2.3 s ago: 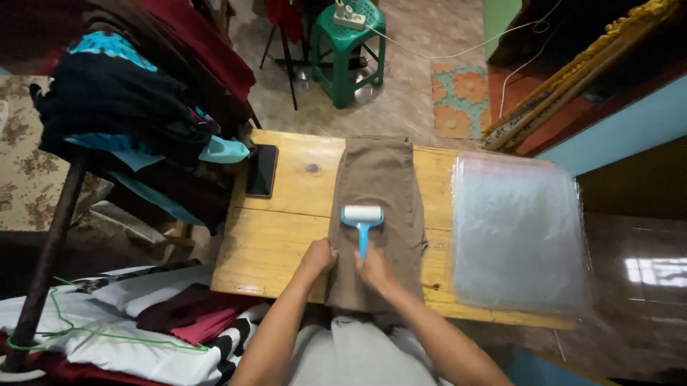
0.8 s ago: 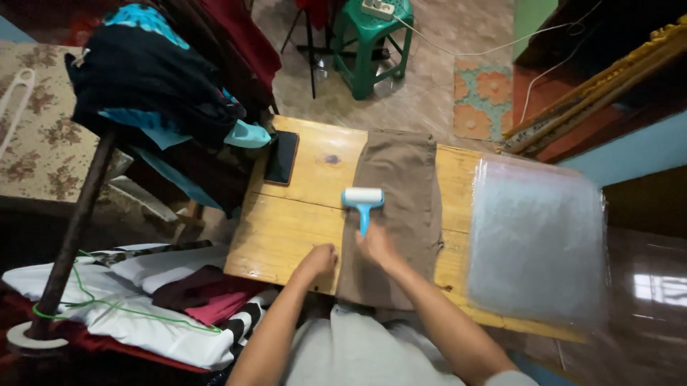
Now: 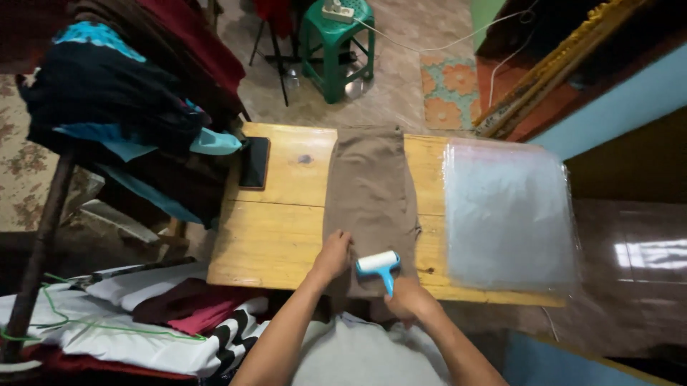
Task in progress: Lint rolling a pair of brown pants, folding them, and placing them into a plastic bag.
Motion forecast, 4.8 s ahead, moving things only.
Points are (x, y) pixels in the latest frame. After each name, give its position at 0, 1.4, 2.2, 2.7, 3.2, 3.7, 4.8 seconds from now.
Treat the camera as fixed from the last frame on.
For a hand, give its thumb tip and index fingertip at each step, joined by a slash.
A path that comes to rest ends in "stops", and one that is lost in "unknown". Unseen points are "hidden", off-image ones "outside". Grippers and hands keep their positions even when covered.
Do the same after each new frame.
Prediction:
blue lint roller with white head: (381, 269) (390, 219) (386, 191) (367, 194) (361, 166) (345, 197) (349, 223)
left hand: (349, 248)/(351, 245) (376, 287)/(393, 272) (365, 256)/(375, 238) (347, 253)/(352, 226) (349, 266)/(351, 226) (353, 258)/(351, 232) (355, 253)/(352, 237)
right hand: (388, 297)/(396, 309) (387, 245)/(398, 241) (379, 215)/(391, 211) (363, 222)/(372, 219) (357, 191)/(367, 190) (339, 222)/(352, 220) (345, 249)/(358, 248)

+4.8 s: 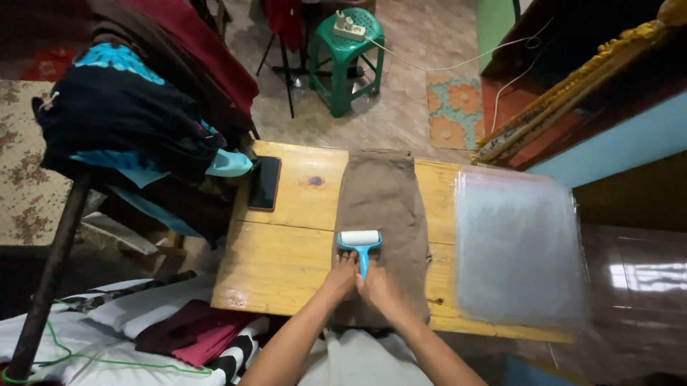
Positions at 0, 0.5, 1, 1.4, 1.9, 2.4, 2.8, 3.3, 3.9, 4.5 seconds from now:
blue lint roller with white head: (361, 247) (358, 195) (356, 237) (353, 244) (352, 240) (354, 304) (398, 308) (389, 286) (397, 301) (402, 219)
left hand: (364, 276)/(361, 259) (355, 304)/(354, 263) (353, 300)/(352, 268) (354, 299)/(351, 270) (342, 298)/(334, 278) (331, 303)/(326, 296) (332, 308)/(327, 300) (367, 315)/(360, 309) (369, 314)/(361, 306) (371, 313)/(363, 304)
right hand: (356, 275)/(369, 273) (352, 219)/(364, 214) (351, 270)/(365, 262) (345, 266)/(357, 264) (351, 269)/(360, 265) (379, 310)/(381, 299) (427, 319)/(426, 304) (391, 320)/(399, 319) (404, 335)/(407, 331) (396, 247)/(406, 240)

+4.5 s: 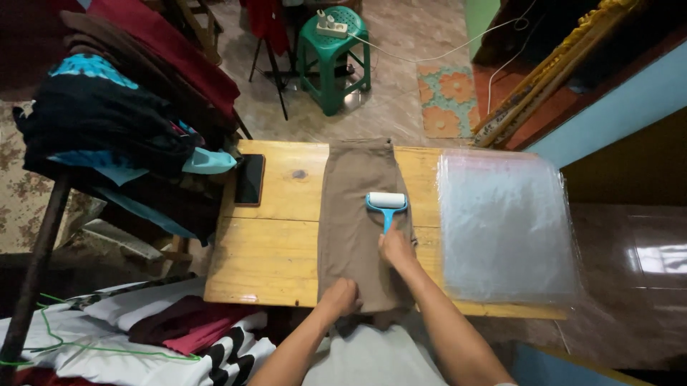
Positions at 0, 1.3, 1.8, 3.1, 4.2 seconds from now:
blue lint roller with white head: (386, 208) (352, 265) (340, 195) (385, 179) (481, 228)
left hand: (360, 301)/(353, 293) (336, 306)/(330, 304) (342, 309)/(337, 305) (361, 292)/(355, 291) (331, 272)/(323, 273)
right hand: (382, 236)/(393, 228) (351, 298)/(359, 288) (336, 220)/(344, 214) (380, 203)/(389, 194) (391, 270)/(411, 261)

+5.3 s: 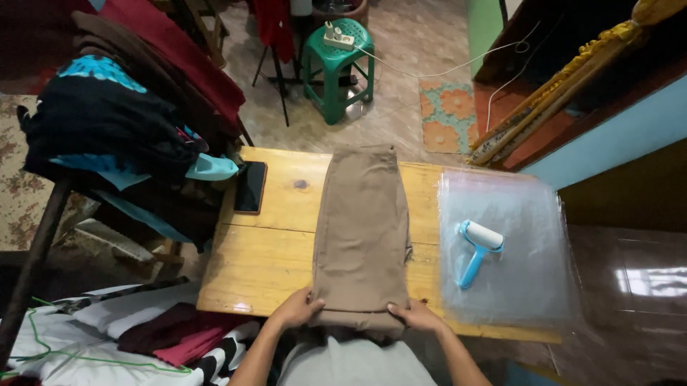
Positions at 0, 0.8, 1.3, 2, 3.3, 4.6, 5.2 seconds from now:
left hand: (323, 301)/(315, 297) (325, 337)/(328, 329) (322, 358)/(311, 349) (326, 358)/(311, 354) (331, 272)/(328, 269) (341, 267)/(332, 262) (344, 258)/(343, 257)
right hand: (388, 305)/(393, 308) (338, 302)/(339, 290) (336, 311)/(339, 290) (337, 311)/(339, 287) (385, 254)/(389, 258) (395, 205)/(405, 195) (389, 272)/(398, 268)

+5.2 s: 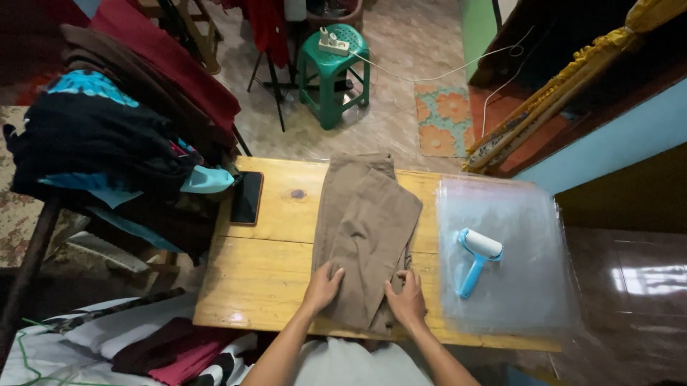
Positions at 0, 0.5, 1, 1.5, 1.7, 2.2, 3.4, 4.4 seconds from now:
left hand: (342, 268)/(340, 266) (335, 298)/(323, 297) (336, 288)/(317, 291) (338, 260)/(331, 260) (340, 251)/(332, 251) (340, 204)/(334, 195) (322, 306)/(304, 303) (306, 318)/(301, 316)
right hand: (387, 282)/(397, 276) (380, 289)/(389, 289) (394, 275)/(402, 275) (373, 270)/(380, 270) (385, 239)/(387, 242) (398, 185)/(403, 175) (391, 310)/(399, 315) (408, 316)/(411, 313)

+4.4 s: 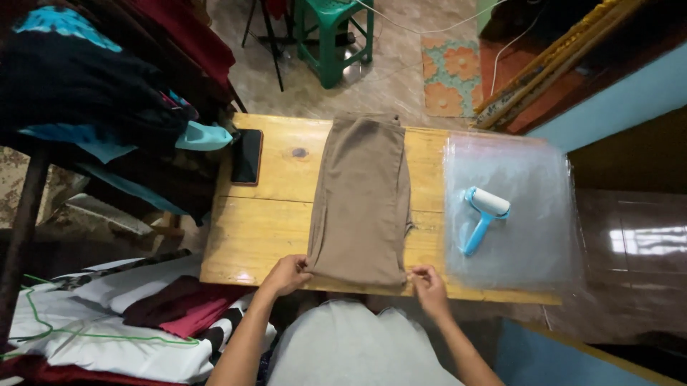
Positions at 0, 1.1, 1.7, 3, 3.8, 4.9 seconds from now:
blue lint roller with white head: (485, 214) (485, 214) (485, 214) (485, 214) (485, 214) (357, 265)
left hand: (310, 277)/(305, 275) (337, 175)/(327, 175) (334, 145)/(329, 141) (313, 277)/(311, 274) (317, 275)/(308, 263) (322, 284)/(311, 275)
right hand: (411, 275)/(414, 272) (387, 180)/(394, 179) (395, 143)/(396, 148) (387, 275)/(396, 279) (438, 257)/(432, 256) (384, 278)/(379, 263)

